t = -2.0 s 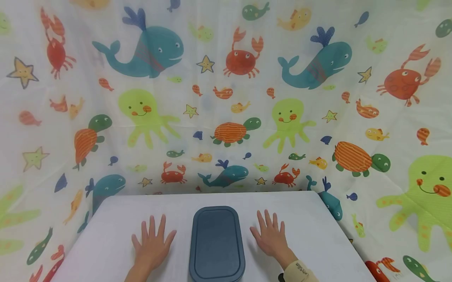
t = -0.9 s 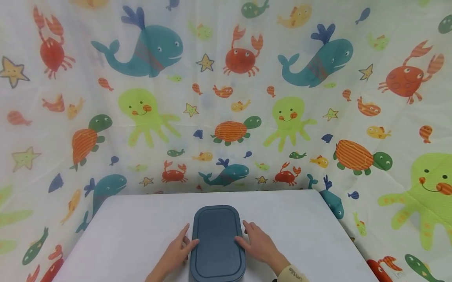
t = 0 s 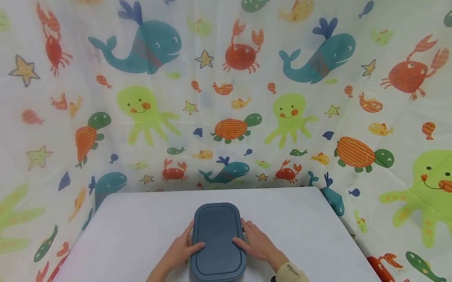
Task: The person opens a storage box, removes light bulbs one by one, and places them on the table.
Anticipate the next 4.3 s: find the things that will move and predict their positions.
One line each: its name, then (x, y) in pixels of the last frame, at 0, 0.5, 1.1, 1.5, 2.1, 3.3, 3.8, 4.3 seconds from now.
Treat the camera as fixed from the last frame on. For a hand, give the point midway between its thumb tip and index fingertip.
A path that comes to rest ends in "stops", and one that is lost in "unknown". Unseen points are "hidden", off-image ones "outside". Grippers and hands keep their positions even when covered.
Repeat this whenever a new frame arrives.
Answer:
dark blue box lid: (218, 239) (217, 237) (214, 236) (207, 236) (195, 238) (162, 249) (152, 253) (143, 258)
left hand: (195, 232) (194, 232) (191, 228) (183, 228) (172, 229) (139, 245) (128, 253) (119, 261)
right hand: (233, 230) (232, 227) (229, 224) (223, 224) (212, 226) (178, 240) (167, 246) (157, 253)

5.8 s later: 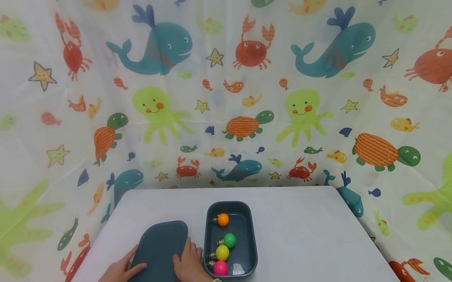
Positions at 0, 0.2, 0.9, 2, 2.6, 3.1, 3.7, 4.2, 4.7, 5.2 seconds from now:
left hand: (136, 260) (136, 259) (137, 249) (169, 225) (196, 222) (207, 226) (209, 229) stops
right hand: (175, 250) (174, 249) (172, 248) (182, 231) (203, 223) (220, 217) (221, 218) (219, 218) stops

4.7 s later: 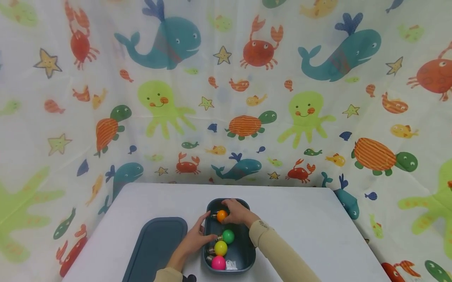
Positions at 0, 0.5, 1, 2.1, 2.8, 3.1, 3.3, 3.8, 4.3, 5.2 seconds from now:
orange light bulb: (221, 215) (221, 215) (221, 215) (225, 208) (261, 195) (269, 207) (269, 212) stops
right hand: (217, 215) (216, 216) (215, 217) (221, 211) (258, 198) (266, 211) (266, 216) (266, 217) (263, 210) (229, 220)

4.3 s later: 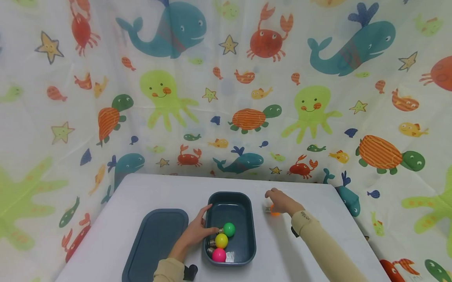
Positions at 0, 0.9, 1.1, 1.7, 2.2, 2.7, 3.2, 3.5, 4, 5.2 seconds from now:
green light bulb: (227, 230) (227, 230) (227, 230) (227, 229) (226, 228) (226, 229) (227, 229) (232, 225) (243, 211) (276, 226)
right hand: (265, 206) (231, 215) (226, 222) (221, 231) (219, 233) (219, 234) (224, 233) (227, 229) (238, 215) (273, 230)

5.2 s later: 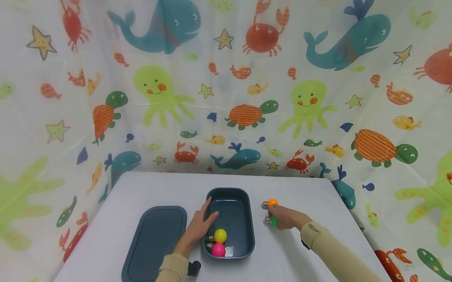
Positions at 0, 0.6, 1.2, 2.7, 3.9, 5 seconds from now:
yellow light bulb: (219, 236) (219, 236) (219, 236) (219, 236) (218, 234) (232, 224)
right hand: (271, 225) (269, 225) (269, 222) (228, 224) (214, 235) (228, 226)

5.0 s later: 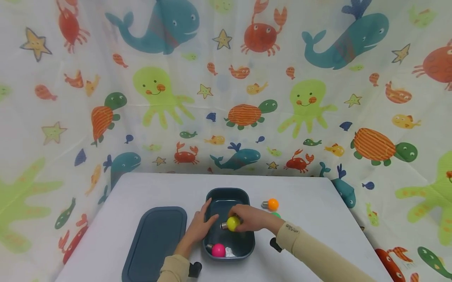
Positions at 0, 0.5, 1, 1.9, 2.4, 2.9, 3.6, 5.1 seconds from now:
yellow light bulb: (232, 224) (242, 212) (260, 210) (270, 230) (270, 233) (271, 233) (274, 234) hidden
right hand: (228, 226) (238, 214) (256, 212) (266, 231) (267, 232) (268, 231) (264, 218) (225, 232)

